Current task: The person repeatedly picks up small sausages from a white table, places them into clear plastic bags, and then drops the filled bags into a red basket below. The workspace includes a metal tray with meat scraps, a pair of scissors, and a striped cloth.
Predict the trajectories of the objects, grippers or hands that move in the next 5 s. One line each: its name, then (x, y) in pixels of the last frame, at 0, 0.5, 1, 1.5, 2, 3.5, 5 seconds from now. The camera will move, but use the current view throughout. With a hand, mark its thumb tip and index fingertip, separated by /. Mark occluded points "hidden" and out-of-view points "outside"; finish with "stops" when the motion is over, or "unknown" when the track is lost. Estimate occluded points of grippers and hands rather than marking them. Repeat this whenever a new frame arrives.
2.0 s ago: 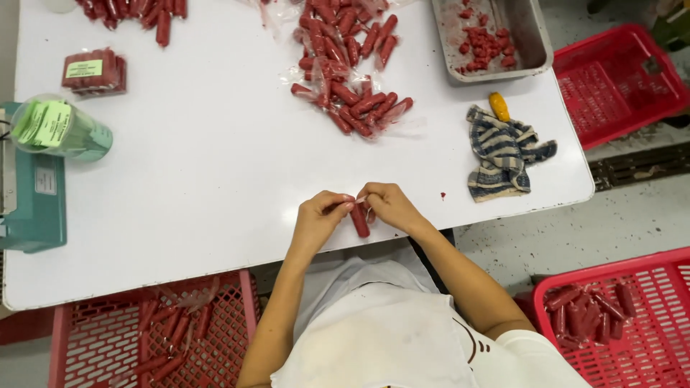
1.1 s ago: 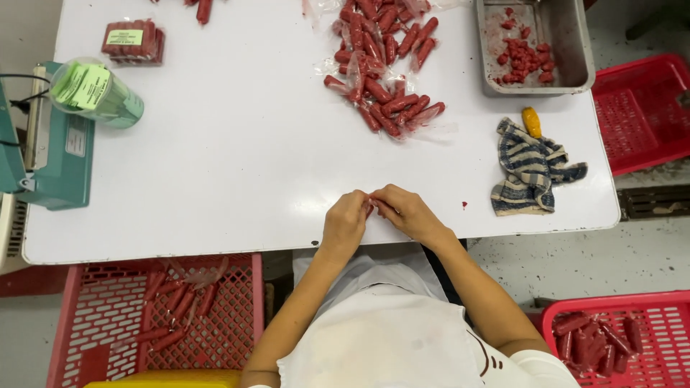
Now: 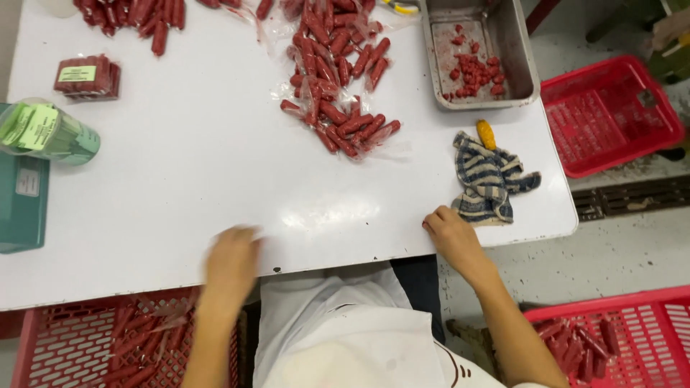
red sausage in clear wrap: hidden hidden (360, 175) (328, 260) (340, 189) (335, 221) hidden
left hand: (257, 242)/(255, 233) (370, 146)/(366, 145) (365, 159)/(367, 152) (333, 222)/(344, 245) (335, 221)/(332, 213) (327, 219)/(330, 221) (351, 203)/(361, 222)
right hand: (427, 225)/(427, 223) (439, 198)/(430, 192) (378, 158)/(359, 145) (313, 179)/(325, 183) (346, 224)/(347, 222) (334, 203)/(334, 204) (351, 158)/(359, 167)

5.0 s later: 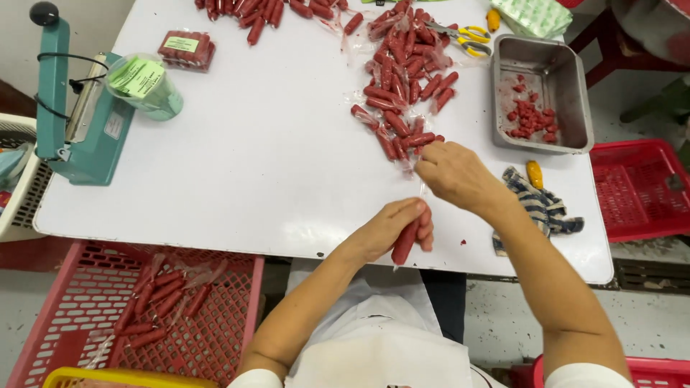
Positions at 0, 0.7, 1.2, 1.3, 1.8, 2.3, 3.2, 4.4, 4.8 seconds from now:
red sausage in clear wrap: (406, 239) (372, 217) (384, 237) (383, 241) (375, 234) (398, 230) (252, 222) hidden hidden
red sausage in clear wrap: hidden hidden hidden hidden hidden hidden hidden (338, 204) (389, 200)
left hand: (424, 201)/(429, 221) (376, 216)/(374, 209) (384, 226)/(382, 223) (380, 226)/(378, 225) (371, 216)/(371, 222) (395, 217)/(398, 218) (255, 221)/(258, 219) (344, 209)/(344, 212) (376, 217)/(374, 211)
right hand: (425, 164)/(430, 174) (388, 213)/(387, 221) (394, 222)/(390, 212) (387, 222)/(382, 215) (384, 218)/(374, 212) (397, 219)/(395, 213) (373, 127)/(369, 111) (368, 212)/(360, 202) (382, 226)/(379, 223)

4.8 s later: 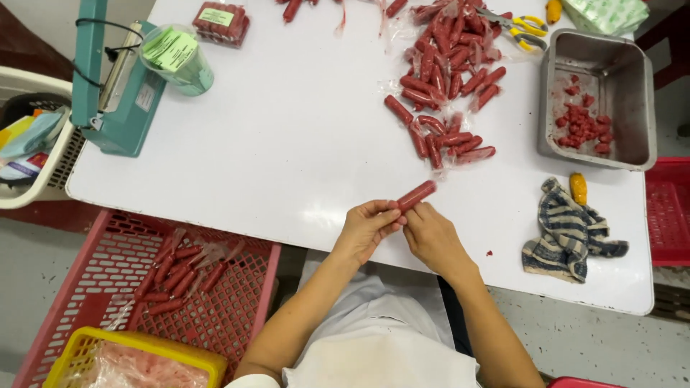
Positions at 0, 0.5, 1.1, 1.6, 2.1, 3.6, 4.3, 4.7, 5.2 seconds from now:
red sausage in clear wrap: (415, 196) (399, 232) (389, 236) (439, 233) (354, 221) hidden hidden hidden hidden
red sausage in clear wrap: hidden hidden hidden hidden hidden (396, 191) (405, 236) (384, 231) (409, 221)
left hand: (399, 212)/(397, 206) (406, 225)/(403, 223) (397, 221)/(396, 222) (447, 241)/(440, 237) (358, 224)/(361, 222) (383, 212)/(381, 204) (397, 215)/(395, 213) (389, 219)/(389, 215) (408, 213)/(410, 211)
right hand: (404, 223)/(402, 219) (413, 218)/(407, 225) (403, 221)/(397, 213) (445, 217)/(440, 221) (466, 167)/(454, 175) (400, 216)/(398, 222) (407, 215)/(405, 205) (397, 219)/(393, 213) (421, 214)/(415, 208)

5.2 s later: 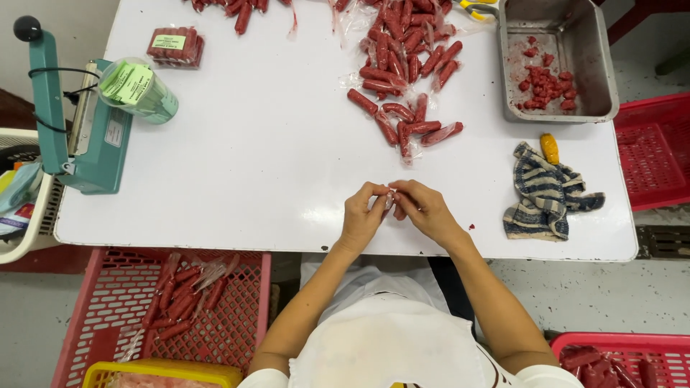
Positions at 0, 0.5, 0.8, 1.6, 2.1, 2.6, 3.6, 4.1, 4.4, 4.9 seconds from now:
red sausage in clear wrap: (442, 134) (442, 134) (442, 134) (450, 134) (424, 223) (390, 234) (389, 223) (379, 216) (404, 219) (334, 220)
left hand: (387, 197)/(388, 194) (381, 206)/(384, 206) (392, 205)/(390, 201) (246, 237)/(237, 234) (445, 191)/(448, 209) (382, 225)/(382, 217) (385, 213)/(384, 212) (377, 210)/(380, 211) (417, 222)/(411, 218) (338, 219)/(343, 215)
right hand: (397, 196)/(391, 190) (387, 196)/(384, 195) (397, 193)/(392, 192) (447, 149)/(440, 145) (460, 171)/(457, 173) (399, 202)/(386, 201) (393, 207)/(387, 197) (388, 210)/(382, 207) (413, 202)/(411, 203) (434, 144)/(433, 147)

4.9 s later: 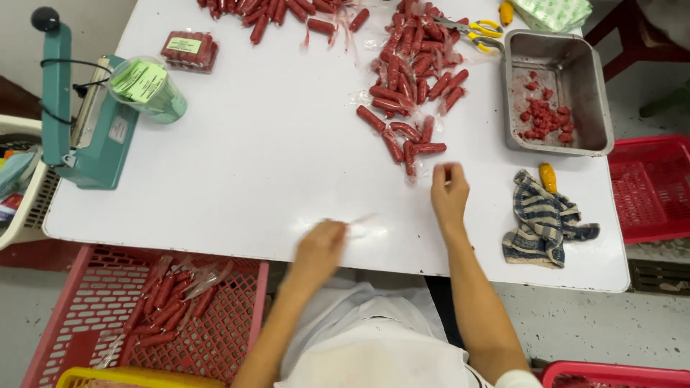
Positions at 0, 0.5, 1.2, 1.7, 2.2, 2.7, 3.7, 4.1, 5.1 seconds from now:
red sausage in clear wrap: (430, 149) (383, 196) (345, 204) (390, 233) (389, 243) (381, 228) hidden hidden hidden
red sausage in clear wrap: (453, 98) (453, 98) (453, 98) (453, 98) (453, 98) (453, 98) (450, 96) (432, 113) (358, 208)
left hand: (342, 234)/(347, 230) (380, 199)/(381, 179) (362, 232)/(370, 227) (390, 223)/(390, 215) (387, 225)/(385, 228) (380, 221)/(384, 222) (248, 254)/(252, 250) (316, 214)/(322, 198) (369, 211)/(367, 213)
right hand: (439, 167)/(438, 169) (416, 189)/(413, 184) (401, 208)/(396, 215) (408, 218)/(394, 221) (393, 225)/(386, 215) (389, 224)/(384, 220) (433, 104)/(451, 102) (451, 109)/(452, 109) (392, 202)/(390, 204)

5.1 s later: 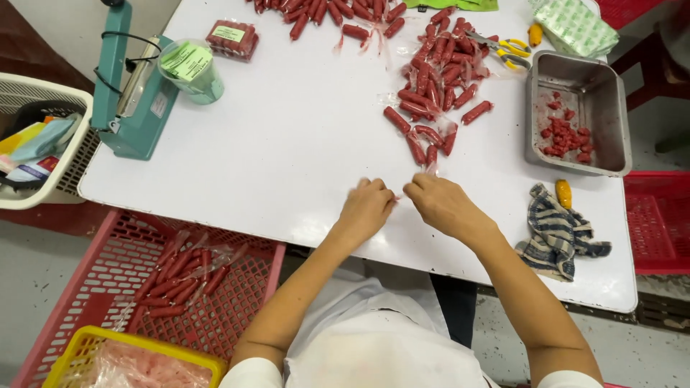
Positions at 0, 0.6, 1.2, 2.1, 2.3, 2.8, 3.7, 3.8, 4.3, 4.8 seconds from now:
red sausage in clear wrap: (383, 197) (423, 204) (407, 228) (400, 215) (421, 218) (349, 202) hidden hidden hidden hidden
red sausage in clear wrap: hidden hidden hidden hidden hidden hidden (429, 226) (413, 225) (417, 238) (417, 231)
left hand: (392, 203)/(390, 204) (418, 212)/(418, 206) (416, 220)/(413, 214) (405, 213)/(403, 214) (430, 226)/(423, 220) (352, 206)/(356, 204) (452, 193)/(451, 214) (433, 196)/(436, 214) (437, 213)/(443, 227) (421, 240)/(424, 241)
right hand: (417, 195)/(415, 197) (428, 217)/(428, 219) (421, 221)/(420, 207) (412, 208)/(411, 204) (435, 207)/(430, 211) (426, 131)/(429, 137) (477, 173)/(469, 179) (462, 179)/(452, 184) (451, 173)/(458, 182) (451, 223)/(442, 224)

